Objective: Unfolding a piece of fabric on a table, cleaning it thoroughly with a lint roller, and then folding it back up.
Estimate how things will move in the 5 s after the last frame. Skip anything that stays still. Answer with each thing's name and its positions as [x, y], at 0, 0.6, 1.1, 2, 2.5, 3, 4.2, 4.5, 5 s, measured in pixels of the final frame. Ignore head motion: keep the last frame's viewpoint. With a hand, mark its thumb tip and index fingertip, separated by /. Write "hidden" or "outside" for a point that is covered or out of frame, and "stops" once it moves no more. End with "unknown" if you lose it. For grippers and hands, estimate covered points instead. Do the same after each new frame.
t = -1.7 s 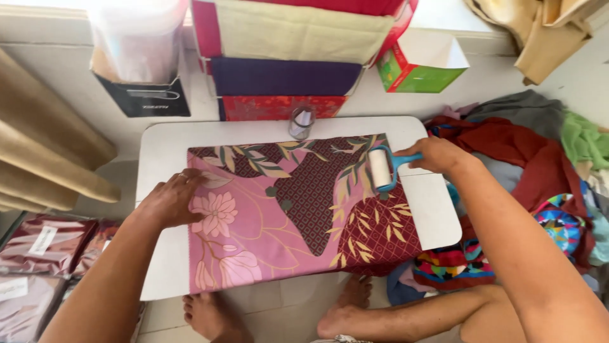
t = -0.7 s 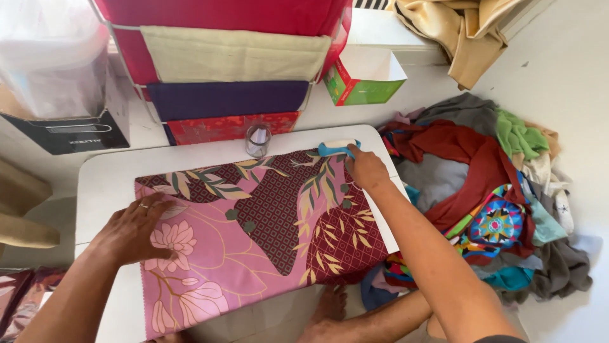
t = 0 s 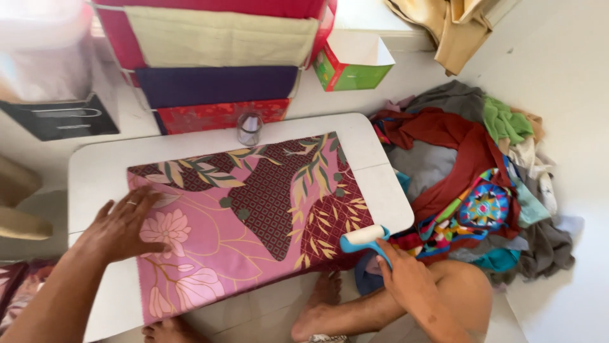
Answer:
blue-handled lint roller: [368, 241] [302, 144] [331, 221] [276, 146] [299, 232] [275, 217] [265, 266] [232, 182] [228, 184]
pink and maroon floral fabric: [249, 221] [243, 217] [249, 216] [248, 214] [247, 212] [247, 210] [251, 208] [248, 214] [246, 214]
left hand: [165, 250]/[155, 192] [159, 253]/[157, 194] [160, 251]/[159, 192] [158, 254]/[157, 193] [159, 253]/[156, 193] [160, 255]/[156, 190] [156, 257]/[154, 189] stops
right hand: [379, 261]/[378, 240] [309, 153]/[310, 142] [341, 240]/[340, 222] [283, 162]/[284, 144] [306, 256]/[308, 233] [285, 242]/[286, 217] [276, 293]/[275, 261] [237, 207]/[242, 185] [230, 215]/[238, 188]

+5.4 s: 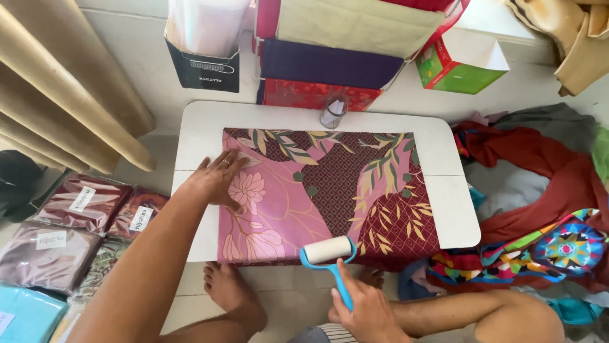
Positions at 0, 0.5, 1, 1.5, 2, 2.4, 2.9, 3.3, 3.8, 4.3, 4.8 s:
blue-handled lint roller: [330, 258] [291, 177] [290, 156] [297, 254] [268, 149] [269, 172] [260, 259] [246, 147] [243, 175] [259, 239] [395, 218]
pink and maroon floral fabric: [324, 193] [325, 195] [332, 194] [329, 192] [329, 193] [332, 195] [331, 194] [333, 192] [333, 192] [336, 193] [332, 196]
left hand: [234, 215]/[245, 157] [236, 202]/[245, 160] [231, 194]/[235, 157] [226, 198]/[238, 153] [218, 189]/[230, 153] [218, 178]/[231, 149] [205, 173]/[225, 146] [198, 169]/[213, 142] [194, 160]/[210, 133] [236, 205]/[234, 166] [234, 217]/[236, 173]
right hand: [335, 296]/[340, 259] [291, 203]/[298, 182] [288, 182]/[297, 160] [301, 286]/[308, 253] [264, 172]/[275, 153] [262, 198]/[277, 175] [263, 289]/[271, 252] [241, 170]/[253, 151] [238, 203]/[250, 179] [286, 243]/[273, 233] [423, 223]/[406, 215]

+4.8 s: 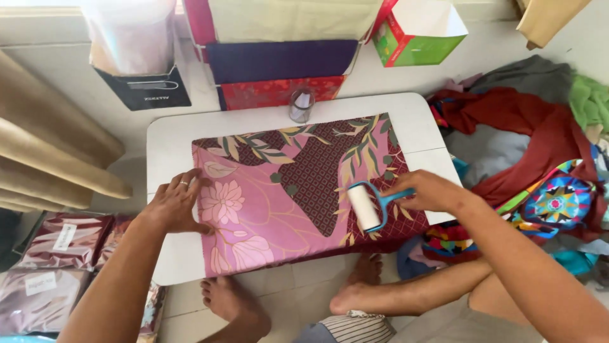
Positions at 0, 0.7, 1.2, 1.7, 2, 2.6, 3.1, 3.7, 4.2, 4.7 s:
blue-handled lint roller: [372, 205] [312, 147] [398, 124] [314, 141] [226, 150] [297, 144] [402, 130] [467, 12] [440, 40] [440, 40]
left hand: [212, 230]/[208, 185] [234, 218]/[227, 172] [230, 215]/[224, 167] [216, 188]/[210, 162] [197, 178]/[196, 164] [206, 196]/[203, 170] [207, 196]/[202, 171] [212, 170]/[215, 150] [210, 159]/[210, 141] [208, 161]/[219, 137]
right hand: [401, 205]/[383, 200] [337, 142]/[323, 138] [420, 120]/[406, 114] [336, 142]/[330, 138] [249, 146]/[233, 142] [323, 145]/[312, 139] [424, 129]/[410, 120] [478, 46]/[494, 9] [358, 90]/[364, 76] [367, 146]/[355, 117]

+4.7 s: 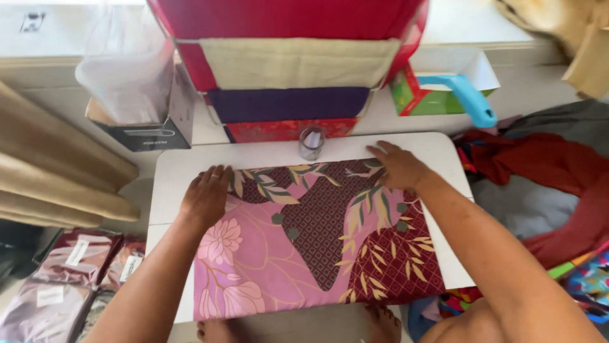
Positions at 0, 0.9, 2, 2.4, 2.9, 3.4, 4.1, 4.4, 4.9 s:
pink and maroon floral fabric: [316, 236] [318, 243] [319, 267] [316, 265] [315, 260] [326, 236] stops
left hand: [216, 196]/[228, 171] [216, 199]/[218, 192] [213, 324]/[208, 300] [214, 248]/[223, 223] [220, 234]/[224, 227] [229, 171]/[230, 161] [272, 227]/[258, 188] [269, 215]/[260, 175] [268, 211]/[258, 171]
right hand: [382, 181]/[370, 149] [415, 186]/[409, 179] [437, 290]/[437, 277] [417, 236]/[408, 212] [414, 218]/[411, 214] [408, 156]/[408, 147] [375, 192]/[375, 159] [374, 188]/[375, 155] [373, 185]/[374, 151]

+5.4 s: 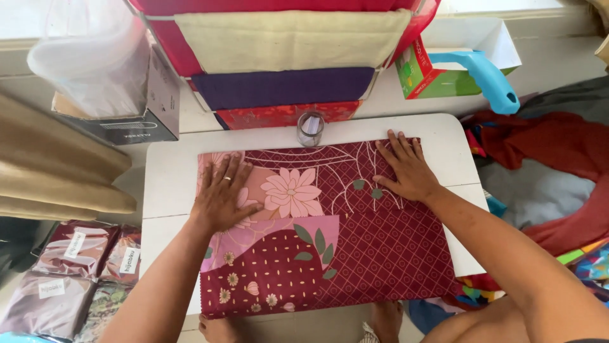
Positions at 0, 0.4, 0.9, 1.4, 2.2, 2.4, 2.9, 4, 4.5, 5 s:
blue-handled lint roller: [474, 66] [474, 66] [474, 66] [474, 66] [462, 53] [468, 19] [363, 186] [400, 162] [327, 171] [414, 152]
pink and maroon floral fabric: [324, 225] [321, 218] [309, 231] [319, 212] [321, 215] [312, 222] [309, 216] [307, 224] stops
left hand: [262, 208]/[249, 165] [268, 221]/[255, 179] [259, 228]/[252, 185] [254, 219]/[228, 186] [220, 212]/[216, 181] [212, 208]/[214, 177] [207, 244]/[238, 200] [228, 229]/[232, 200] [227, 225]/[230, 197] [227, 231]/[228, 197]
right hand: [373, 177]/[376, 142] [366, 209]/[367, 161] [354, 202]/[355, 165] [379, 205]/[377, 172] [471, 63]/[487, 28] [462, 64]/[481, 29] [391, 188]/[375, 176] [420, 154]/[422, 145] [348, 166]/[339, 155] [437, 149]/[424, 141]

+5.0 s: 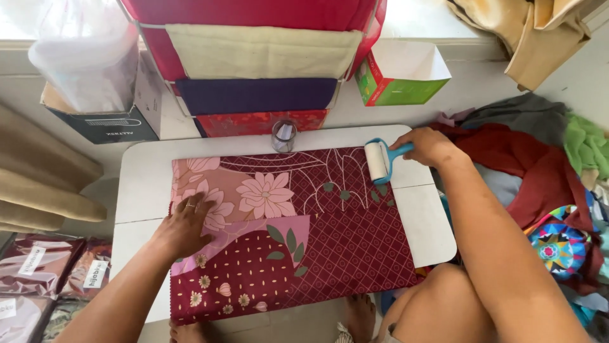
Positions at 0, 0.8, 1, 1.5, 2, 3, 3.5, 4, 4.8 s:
blue-handled lint roller: [383, 159] [378, 156] [377, 155] [381, 184] [307, 192] [227, 187] [251, 168] [219, 171] [390, 179]
pink and maroon floral fabric: [287, 231] [289, 233] [287, 233] [286, 231] [301, 223] [295, 227] [301, 227] [306, 222] [297, 227]
left hand: [209, 237]/[210, 203] [210, 236]/[213, 203] [209, 236]/[212, 203] [209, 237]/[209, 201] [197, 232]/[192, 215] [195, 242]/[189, 208] [208, 246]/[200, 220] [207, 248]/[201, 220] [202, 244]/[196, 220]
right hand: [404, 157]/[392, 151] [403, 157]/[392, 149] [395, 161]/[390, 153] [397, 178]/[397, 173] [327, 196]/[316, 190] [242, 187]/[229, 183] [261, 164]/[246, 160] [235, 173]/[225, 169] [415, 183]/[401, 174]

